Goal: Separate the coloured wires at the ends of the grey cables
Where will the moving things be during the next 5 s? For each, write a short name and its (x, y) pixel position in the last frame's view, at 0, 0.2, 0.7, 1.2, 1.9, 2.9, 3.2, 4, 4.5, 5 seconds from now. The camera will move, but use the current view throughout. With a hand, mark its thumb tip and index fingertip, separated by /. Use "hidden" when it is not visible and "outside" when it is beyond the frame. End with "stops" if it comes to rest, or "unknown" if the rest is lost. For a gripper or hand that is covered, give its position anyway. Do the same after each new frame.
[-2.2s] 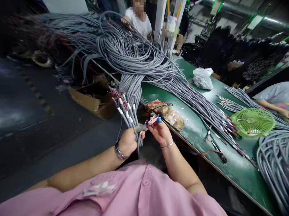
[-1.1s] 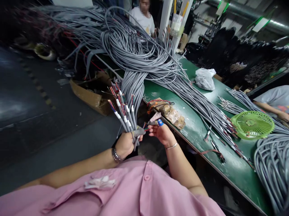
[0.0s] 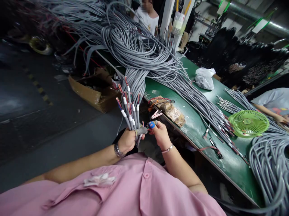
bundle of grey cables with coloured wire ends: (132, 118) (132, 116) (136, 111) (136, 113) (136, 111) (138, 120) (138, 120) (135, 122) (131, 119) (131, 115)
left hand: (144, 130)/(143, 132) (145, 128)/(145, 129) (150, 122)/(148, 124) (148, 125)/(148, 126) (148, 122)/(148, 124) (148, 134)/(146, 134) (148, 134)/(147, 134) (146, 135)/(144, 135) (143, 130)/(142, 130) (144, 127)/(142, 127)
right hand: (150, 123)/(150, 127) (155, 121)/(154, 126) (163, 111)/(154, 112) (165, 111)/(155, 114) (160, 112)/(156, 116) (151, 128)/(150, 127) (150, 131)/(152, 132) (146, 130)/(149, 132) (147, 130)/(149, 131) (161, 116)/(153, 120)

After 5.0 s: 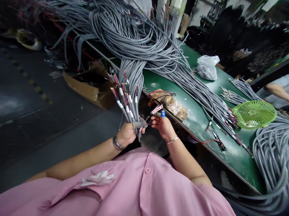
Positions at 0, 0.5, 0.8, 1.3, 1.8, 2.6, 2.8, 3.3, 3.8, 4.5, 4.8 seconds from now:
bundle of grey cables with coloured wire ends: (130, 110) (136, 104) (137, 104) (133, 108) (134, 107) (130, 108) (132, 106) (133, 107) (134, 106) (130, 112) (132, 113)
left hand: (145, 123)/(143, 123) (149, 118)/(148, 118) (149, 118)/(149, 120) (147, 122)/(146, 123) (149, 118)/(148, 119) (145, 118)/(144, 119) (146, 117)/(144, 117) (147, 119)/(145, 119) (148, 117)/(145, 116) (146, 122)/(144, 123) (147, 124)/(146, 127)
right hand: (162, 110)/(153, 115) (162, 105)/(155, 108) (161, 105)/(156, 108) (163, 106)/(156, 108) (163, 105)/(154, 106) (161, 106)/(155, 108) (164, 106)/(156, 108) (163, 104)/(155, 107) (161, 104)/(156, 105) (159, 115)/(153, 117) (150, 121)/(150, 122)

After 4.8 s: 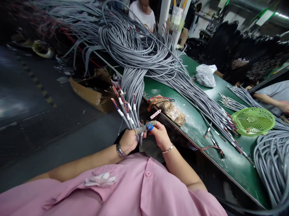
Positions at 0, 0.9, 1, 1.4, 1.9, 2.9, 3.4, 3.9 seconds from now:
bundle of grey cables with coloured wire ends: (131, 118) (132, 119) (131, 119) (128, 116) (132, 111) (130, 111) (135, 109) (129, 111)
left hand: (145, 129)/(144, 132) (145, 130)/(145, 132) (144, 130)/(144, 132) (142, 126)/(143, 128) (146, 123)/(145, 125) (143, 124)/(142, 125) (147, 122)/(146, 123) (144, 123)/(144, 125)
right hand: (148, 126)/(148, 126) (146, 125)/(148, 127) (146, 125)/(148, 127) (146, 128)/(149, 129) (160, 111)/(153, 116) (164, 112)/(156, 116) (161, 109)/(155, 112) (162, 111)/(154, 114)

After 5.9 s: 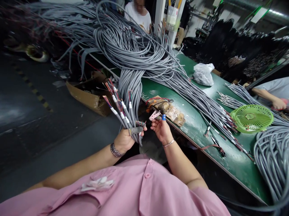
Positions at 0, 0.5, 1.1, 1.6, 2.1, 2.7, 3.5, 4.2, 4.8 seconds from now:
bundle of grey cables with coloured wire ends: (127, 117) (132, 112) (128, 115) (134, 121) (130, 125) (139, 137) (140, 131) (141, 132) (123, 120)
left hand: (142, 129)/(143, 125) (146, 124)/(146, 121) (142, 128)/(143, 124) (148, 135)/(147, 130) (145, 141)/(148, 133) (146, 156)/(149, 149) (151, 146)/(153, 142) (149, 150)/(150, 147) (137, 131)/(138, 132)
right hand: (162, 115)/(154, 118) (160, 111)/(154, 115) (161, 117)/(154, 121) (159, 132)/(156, 130) (161, 135)/(158, 132) (149, 135)/(148, 133) (155, 149)/(158, 143) (148, 144)/(149, 141) (143, 131)/(144, 131)

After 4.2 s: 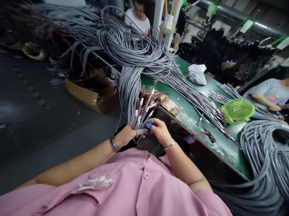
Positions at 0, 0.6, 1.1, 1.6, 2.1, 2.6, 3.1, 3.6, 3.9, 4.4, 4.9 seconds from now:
bundle of grey cables with coloured wire ends: (140, 116) (124, 106) (129, 107) (131, 110) (131, 108) (128, 107) (130, 108) (128, 106) (129, 102) (136, 100) (136, 101)
left hand: (147, 132)/(148, 131) (136, 116)/(137, 119) (140, 120)/(140, 122) (142, 122)/(140, 124) (140, 121)/(139, 122) (139, 118)/(137, 118) (140, 121)/(138, 121) (139, 117)/(138, 118) (139, 115)/(138, 115) (144, 112)/(144, 113) (145, 113)/(144, 114)
right hand: (146, 125)/(147, 125) (142, 116)/(143, 117) (143, 113)/(143, 117) (140, 116)/(142, 118) (140, 116)/(142, 118) (142, 114)/(143, 115) (141, 116)/(142, 118) (142, 115)/(143, 117) (159, 108)/(151, 112) (156, 101)/(150, 104) (160, 102)/(150, 104)

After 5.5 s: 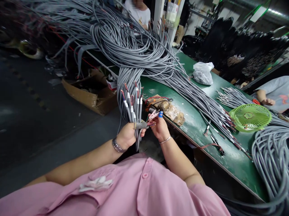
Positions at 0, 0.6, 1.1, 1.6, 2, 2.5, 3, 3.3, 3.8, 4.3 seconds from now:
bundle of grey cables with coloured wire ends: (134, 112) (131, 114) (131, 113) (130, 117) (137, 124) (131, 121) (125, 118) (124, 118) (130, 120) (124, 120)
left hand: (146, 126)/(144, 126) (144, 127)/(143, 127) (144, 125)/(144, 125) (144, 129)/(143, 128) (146, 139)/(145, 138) (144, 133)/(143, 133) (140, 129)/(140, 129) (140, 128)/(139, 127) (143, 132)/(141, 131) (140, 129)/(139, 129)
right hand: (161, 112)/(152, 115) (163, 112)/(154, 114) (159, 111)/(152, 113) (158, 116)/(149, 121) (143, 132)/(146, 133) (147, 133)/(148, 131) (144, 129)/(147, 131) (146, 128)/(147, 131) (143, 126)/(146, 128) (148, 126)/(147, 126)

